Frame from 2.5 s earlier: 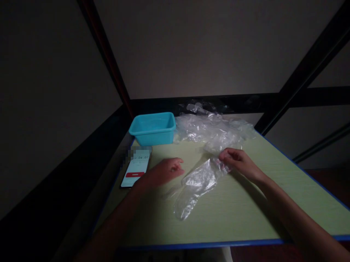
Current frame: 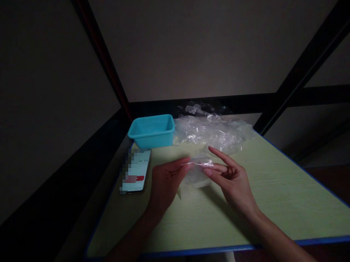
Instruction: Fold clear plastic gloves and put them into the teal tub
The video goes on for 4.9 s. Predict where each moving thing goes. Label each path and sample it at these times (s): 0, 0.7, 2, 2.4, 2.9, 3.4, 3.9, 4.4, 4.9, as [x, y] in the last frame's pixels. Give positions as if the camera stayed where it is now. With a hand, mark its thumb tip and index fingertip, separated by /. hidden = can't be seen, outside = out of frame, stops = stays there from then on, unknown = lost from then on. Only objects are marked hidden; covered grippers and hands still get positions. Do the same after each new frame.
clear plastic glove: [196, 172] [201, 179] [203, 174] [205, 178] [204, 179] [201, 175] [199, 173] [194, 160] [195, 179]
left hand: [190, 167]/[190, 158] [194, 168]/[194, 161] [190, 166]/[194, 166] [192, 167]/[193, 162] [191, 169]/[192, 159] [190, 168]/[195, 166] [187, 164]/[191, 165] [185, 174]/[191, 178] [193, 186]/[197, 175]
right hand: [203, 169]/[206, 148] [204, 168]/[205, 150] [212, 168]/[211, 165] [211, 171]/[210, 159] [212, 170]/[210, 155] [215, 166]/[210, 163] [211, 163]/[207, 164] [210, 174]/[201, 176] [213, 163]/[202, 164]

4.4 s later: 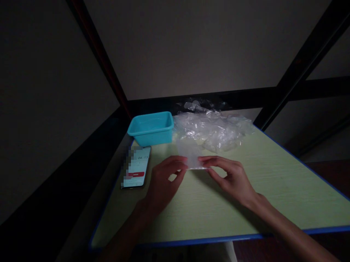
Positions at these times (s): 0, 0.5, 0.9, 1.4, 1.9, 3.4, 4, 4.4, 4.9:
clear plastic glove: [191, 155] [194, 174] [192, 171] [192, 171] [191, 172] [188, 175] [196, 176] [195, 172] [192, 167]
left hand: [183, 169]/[189, 173] [192, 181]/[195, 170] [201, 181]/[201, 167] [202, 185]/[202, 168] [202, 184]/[201, 166] [182, 161]/[188, 164] [181, 150]/[197, 169] [194, 167]/[193, 168] [188, 163]/[190, 165]
right hand: [207, 169]/[199, 170] [211, 158]/[200, 159] [205, 158]/[198, 160] [204, 160]/[198, 162] [203, 160]/[197, 162] [199, 186]/[194, 187] [201, 159]/[205, 160] [199, 158]/[204, 159] [195, 165]/[196, 157]

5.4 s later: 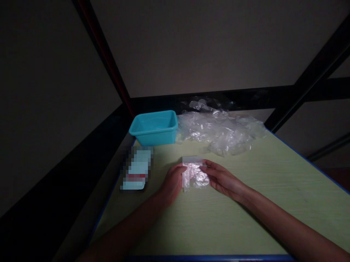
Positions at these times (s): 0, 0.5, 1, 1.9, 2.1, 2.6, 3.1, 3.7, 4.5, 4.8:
clear plastic glove: [195, 173] [194, 170] [193, 167] [197, 163] [198, 159] [197, 163] [199, 178] [202, 182] stops
left hand: [189, 167]/[191, 166] [190, 166]/[191, 168] [187, 163]/[187, 164] [186, 165]/[189, 161] [186, 167]/[190, 161] [187, 168]/[193, 168] [190, 169]/[187, 166] [207, 204]/[208, 175] [208, 207]/[209, 181] [207, 208]/[213, 185]
right hand: [197, 168]/[199, 164] [202, 164]/[202, 165] [201, 163]/[206, 163] [204, 168]/[200, 159] [207, 167]/[201, 158] [208, 167]/[200, 165] [202, 169]/[202, 162] [208, 167]/[204, 160] [208, 168]/[205, 166] [207, 168]/[204, 165]

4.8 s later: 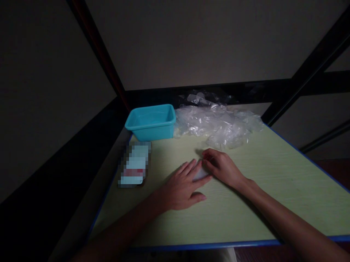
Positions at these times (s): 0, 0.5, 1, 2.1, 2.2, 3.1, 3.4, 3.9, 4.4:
clear plastic glove: [200, 173] [194, 174] [194, 178] [200, 174] [200, 175] [194, 174] [193, 169] [193, 164] [193, 166]
left hand: [205, 199]/[211, 177] [182, 161]/[185, 159] [185, 165]/[188, 161] [200, 182]/[198, 181] [199, 183]/[196, 183] [200, 183]/[195, 179] [195, 176]/[194, 172] [187, 153]/[190, 162] [189, 156]/[187, 166]
right hand: [205, 161]/[202, 159] [201, 163]/[201, 159] [198, 177]/[198, 164] [199, 180]/[194, 155] [202, 184]/[195, 157] [203, 176]/[193, 159] [198, 180]/[194, 167] [197, 174]/[197, 160] [195, 176]/[196, 163]

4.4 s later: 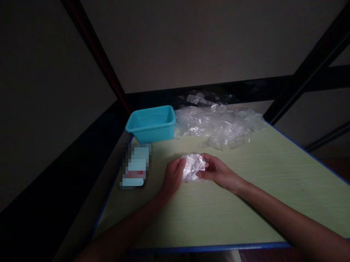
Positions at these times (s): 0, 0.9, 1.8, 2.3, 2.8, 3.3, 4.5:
clear plastic glove: [193, 167] [191, 168] [190, 167] [190, 168] [189, 167] [189, 168] [196, 159]
left hand: [189, 157]/[188, 167] [187, 156]/[184, 169] [186, 157]/[182, 168] [180, 155]/[178, 167] [178, 154]/[176, 166] [179, 153]/[176, 166] [199, 169]/[191, 164]
right hand: [195, 177]/[196, 164] [192, 182]/[192, 166] [189, 177]/[186, 163] [189, 180]/[185, 165] [190, 176]/[186, 162] [191, 178]/[186, 163] [196, 168]/[195, 155]

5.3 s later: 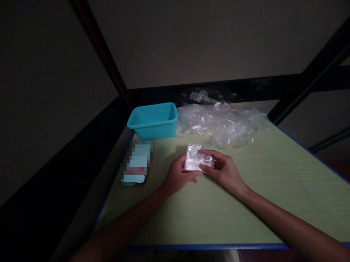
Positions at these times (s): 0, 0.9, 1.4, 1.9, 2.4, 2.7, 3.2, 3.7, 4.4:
left hand: [202, 173]/[197, 163] [203, 174]/[198, 163] [204, 173]/[198, 162] [201, 172]/[196, 163] [203, 174]/[197, 162] [197, 166]/[193, 163] [197, 166]/[193, 164] [198, 167]/[194, 164] [165, 130]/[162, 132]

